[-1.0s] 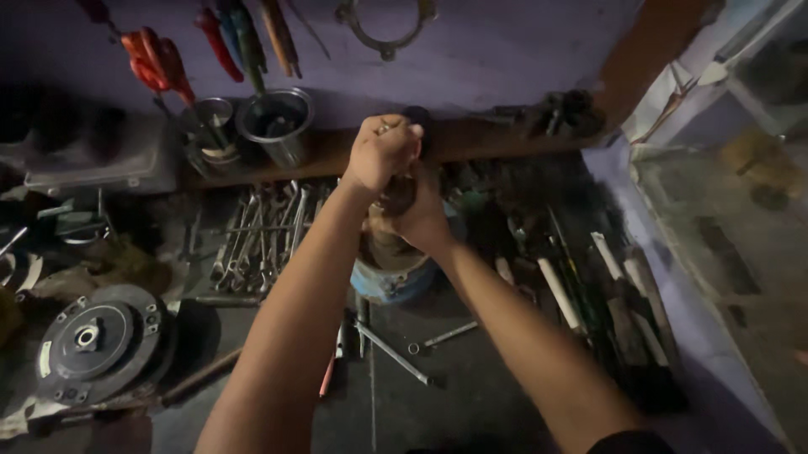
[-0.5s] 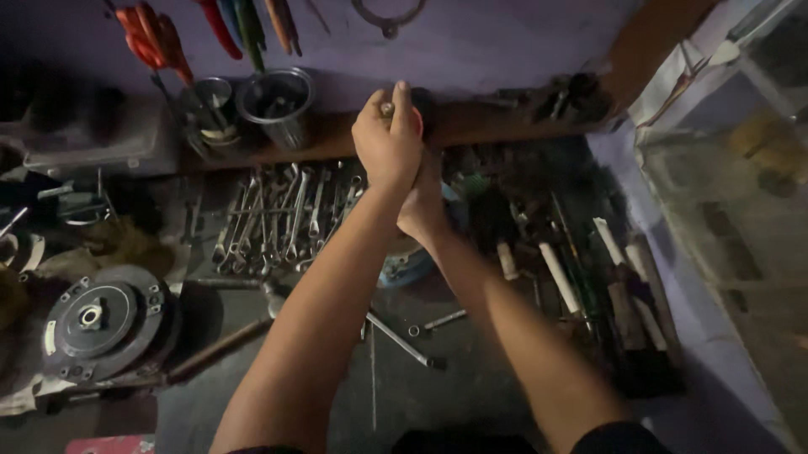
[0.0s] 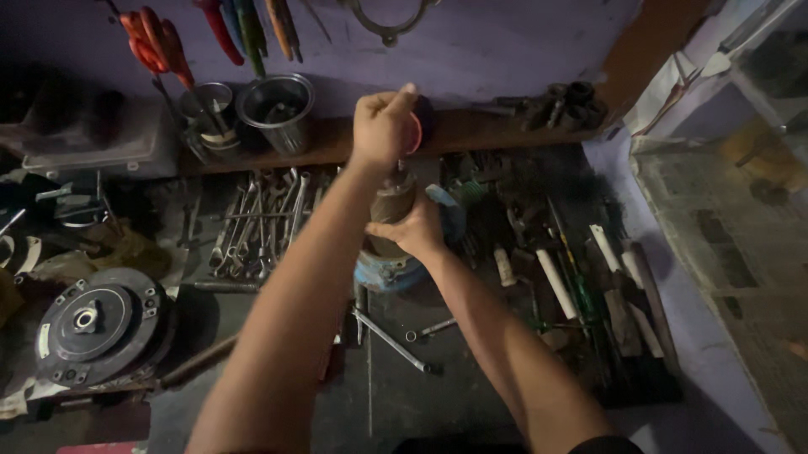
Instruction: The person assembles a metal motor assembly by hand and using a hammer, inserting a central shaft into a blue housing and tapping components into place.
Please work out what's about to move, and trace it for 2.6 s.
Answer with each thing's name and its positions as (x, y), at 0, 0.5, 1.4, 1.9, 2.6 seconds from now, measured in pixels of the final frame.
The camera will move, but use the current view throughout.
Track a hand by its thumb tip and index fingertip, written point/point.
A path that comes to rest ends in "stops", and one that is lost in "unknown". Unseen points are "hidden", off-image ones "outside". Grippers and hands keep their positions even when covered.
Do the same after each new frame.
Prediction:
right hand: (367, 229)/(399, 180) (374, 229)/(397, 175) (360, 232)/(395, 161) (367, 228)/(390, 185) (362, 215)/(395, 148)

